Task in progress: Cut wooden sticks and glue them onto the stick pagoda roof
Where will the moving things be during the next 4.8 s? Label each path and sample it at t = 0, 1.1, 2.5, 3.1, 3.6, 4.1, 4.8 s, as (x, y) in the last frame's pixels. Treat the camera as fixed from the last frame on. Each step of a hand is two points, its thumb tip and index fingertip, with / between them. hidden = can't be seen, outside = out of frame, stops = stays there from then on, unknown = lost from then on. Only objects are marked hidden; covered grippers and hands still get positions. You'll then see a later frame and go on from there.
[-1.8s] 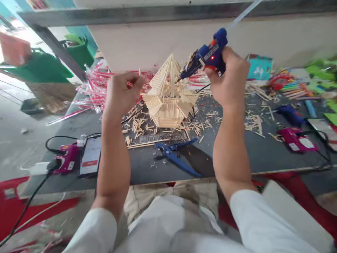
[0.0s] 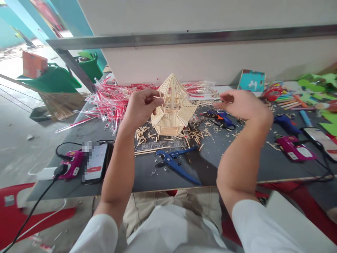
short wooden stick: (156, 98) (176, 99) (174, 99) stops
left hand: (162, 101)/(162, 101) (170, 103)/(170, 101) (169, 105)/(172, 101) (170, 106)/(172, 102) (169, 106)/(172, 102) (171, 111)/(171, 102) (172, 110)/(171, 103)

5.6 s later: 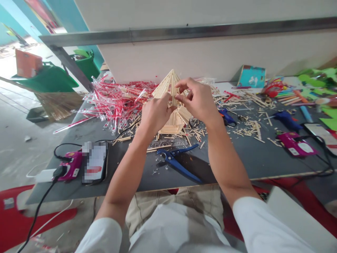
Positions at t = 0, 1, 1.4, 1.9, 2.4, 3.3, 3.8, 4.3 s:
right hand: (176, 96)/(175, 87) (179, 89)/(176, 89) (179, 89)/(175, 87) (179, 89)/(176, 87) (175, 86)/(178, 83) (171, 75)/(175, 77) (175, 91)/(178, 82) (184, 87)/(184, 79)

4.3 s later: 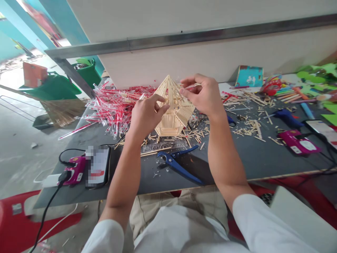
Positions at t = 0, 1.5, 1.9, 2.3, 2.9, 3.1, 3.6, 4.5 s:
long wooden stick: (156, 150) (156, 150) (156, 150) (156, 150) (156, 150) (142, 154) (160, 120) (175, 105)
left hand: (167, 106)/(165, 103) (141, 105)/(140, 105) (141, 107)/(140, 106) (139, 106)/(138, 105) (131, 106)/(130, 103) (127, 107)/(126, 103) (160, 118)/(163, 123) (176, 114)/(175, 123)
right hand: (179, 92)/(179, 84) (200, 76)/(203, 83) (173, 139)/(167, 137) (189, 138)/(198, 142) (152, 153)/(150, 155) (152, 153)/(149, 156) (168, 129)/(167, 133) (175, 103)/(179, 103)

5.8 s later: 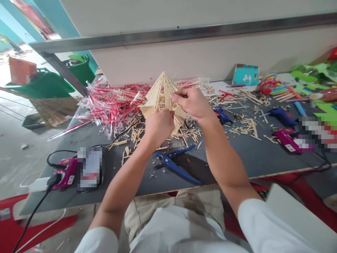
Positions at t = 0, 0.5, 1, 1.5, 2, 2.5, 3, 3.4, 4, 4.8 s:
left hand: (172, 113)/(169, 120) (173, 112)/(172, 123) (173, 111)/(175, 113) (171, 109)/(175, 111) stops

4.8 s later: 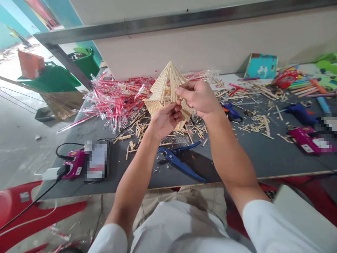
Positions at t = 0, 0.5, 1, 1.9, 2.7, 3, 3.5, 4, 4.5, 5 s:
blue-handled cutting pliers: (177, 156) (177, 156) (177, 156) (177, 156) (177, 156) (177, 156) (178, 159) (188, 152) (183, 149) (181, 148)
long wooden stick: (175, 96) (176, 104) (178, 133) (177, 139) (177, 138) (177, 136) (175, 134) (172, 133) (177, 135) (176, 136)
left hand: (179, 102)/(180, 104) (178, 110)/(181, 112) (173, 136)/(176, 140) (175, 140)/(176, 147) (175, 140)/(179, 139) (170, 138)/(175, 137) (166, 137)/(172, 135) (164, 137)/(170, 133) (168, 141)/(174, 137) (169, 141)/(173, 139)
right hand: (175, 89)/(179, 95) (195, 76)/(195, 88) (184, 140)/(183, 131) (178, 140)/(176, 140) (181, 137)/(180, 138) (184, 155)/(184, 137) (186, 166)/(181, 148) (199, 157)/(196, 161) (193, 154)/(189, 161) (189, 157)/(183, 156)

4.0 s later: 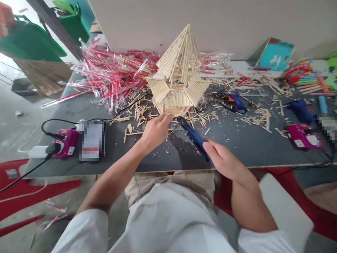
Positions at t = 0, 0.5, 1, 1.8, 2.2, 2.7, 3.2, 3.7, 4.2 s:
blue-handled cutting pliers: (194, 138) (190, 134) (188, 133) stops
left hand: (167, 121)/(173, 118) (171, 126)/(178, 123) stops
right hand: (203, 143)/(198, 148) (198, 140)/(191, 147) (193, 143)/(185, 142) (189, 145)/(186, 143) (190, 145)/(185, 143) (189, 145)/(185, 140) (189, 145)/(185, 143) (188, 145)/(185, 143) (191, 143)/(188, 150)

